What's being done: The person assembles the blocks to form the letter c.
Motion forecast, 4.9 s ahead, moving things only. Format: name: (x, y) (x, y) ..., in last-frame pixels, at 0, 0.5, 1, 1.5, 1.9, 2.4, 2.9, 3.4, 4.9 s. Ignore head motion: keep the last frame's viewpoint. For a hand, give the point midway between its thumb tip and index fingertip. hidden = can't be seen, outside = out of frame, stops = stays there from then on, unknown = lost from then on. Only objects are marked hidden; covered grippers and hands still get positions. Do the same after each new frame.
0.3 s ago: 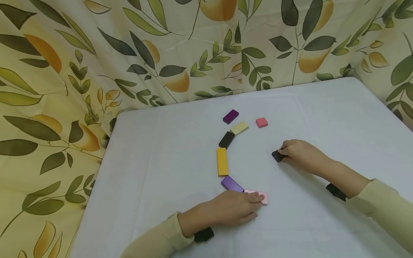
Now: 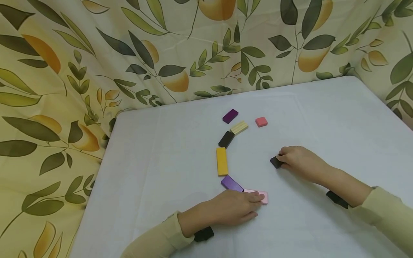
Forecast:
black rectangular block: (277, 161) (276, 171) (276, 180) (275, 187) (275, 191) (275, 192) stops
right hand: (287, 165) (286, 174) (285, 182) (285, 188) (284, 192) (283, 194) stops

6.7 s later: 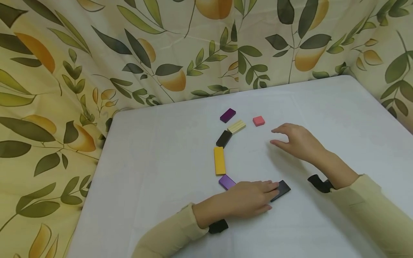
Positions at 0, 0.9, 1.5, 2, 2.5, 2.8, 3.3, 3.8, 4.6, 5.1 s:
small coral square block: (259, 121) (259, 121) (260, 124) (266, 133) (272, 143) (275, 146) (280, 153) (284, 160) (289, 170) (290, 173)
right hand: (280, 137) (267, 121) (266, 124) (272, 134) (278, 143) (281, 147) (285, 153) (290, 161) (297, 172) (298, 176)

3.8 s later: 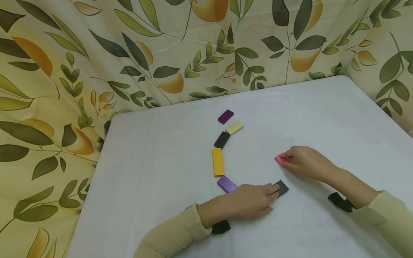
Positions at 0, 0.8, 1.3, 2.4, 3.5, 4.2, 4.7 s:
small coral square block: (281, 160) (286, 170) (287, 172) (288, 179) stops
right hand: (287, 161) (294, 171) (296, 176) (296, 183) (295, 182) (269, 148) (257, 130)

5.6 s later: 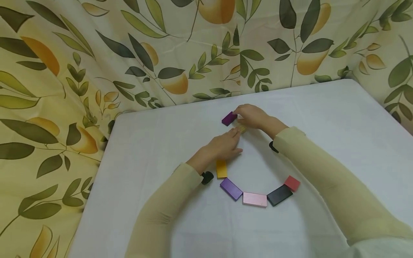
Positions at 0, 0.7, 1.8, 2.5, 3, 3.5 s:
dark purple block: (230, 118) (228, 120) (244, 117) (249, 120) (251, 122) (252, 124)
right hand: (243, 118) (234, 121) (250, 119) (255, 122) (257, 124) (258, 126)

